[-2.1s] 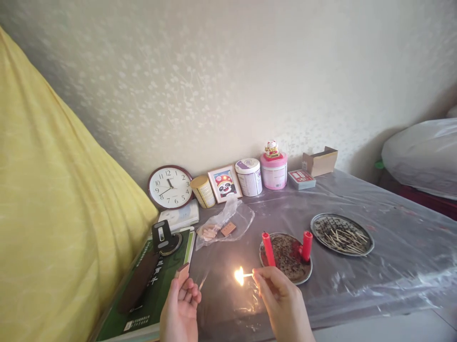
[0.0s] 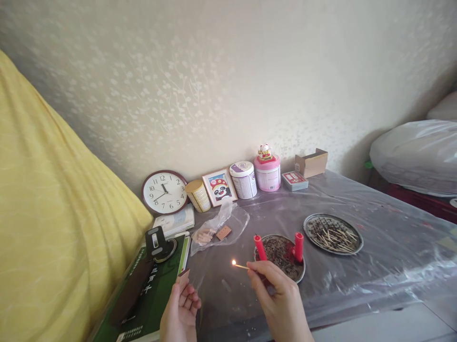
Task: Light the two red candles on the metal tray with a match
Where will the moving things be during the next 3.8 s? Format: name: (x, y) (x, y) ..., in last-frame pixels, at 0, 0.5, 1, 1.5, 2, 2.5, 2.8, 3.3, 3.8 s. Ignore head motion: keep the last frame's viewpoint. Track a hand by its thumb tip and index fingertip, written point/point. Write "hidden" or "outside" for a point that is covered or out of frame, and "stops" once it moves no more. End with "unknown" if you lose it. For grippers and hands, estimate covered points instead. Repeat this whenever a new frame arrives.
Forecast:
wooden matchstick: (241, 267) (252, 253) (269, 235) (263, 235) (265, 235) (284, 234) (309, 235) stops
right hand: (252, 271)/(245, 270) (264, 255)/(261, 260) (280, 237)/(278, 239) (273, 237)/(271, 238) (275, 237)/(274, 239) (297, 235)/(293, 239) (323, 238)/(319, 241) (321, 236)/(317, 240) (319, 235)/(316, 241)

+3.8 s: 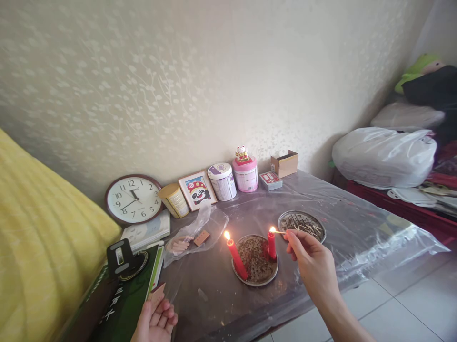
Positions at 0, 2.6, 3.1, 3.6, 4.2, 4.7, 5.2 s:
small brown matchbox: (157, 295) hidden hidden (171, 300) (210, 297) (206, 297) (214, 302)
wooden matchstick: (279, 232) (291, 232) (291, 231) hidden hidden hidden hidden
right hand: (287, 232)/(285, 237) (295, 232)/(292, 234) (295, 234)/(291, 234) (270, 264)/(266, 267) (214, 303)/(211, 304) (218, 300)/(217, 286) (221, 293)/(223, 281)

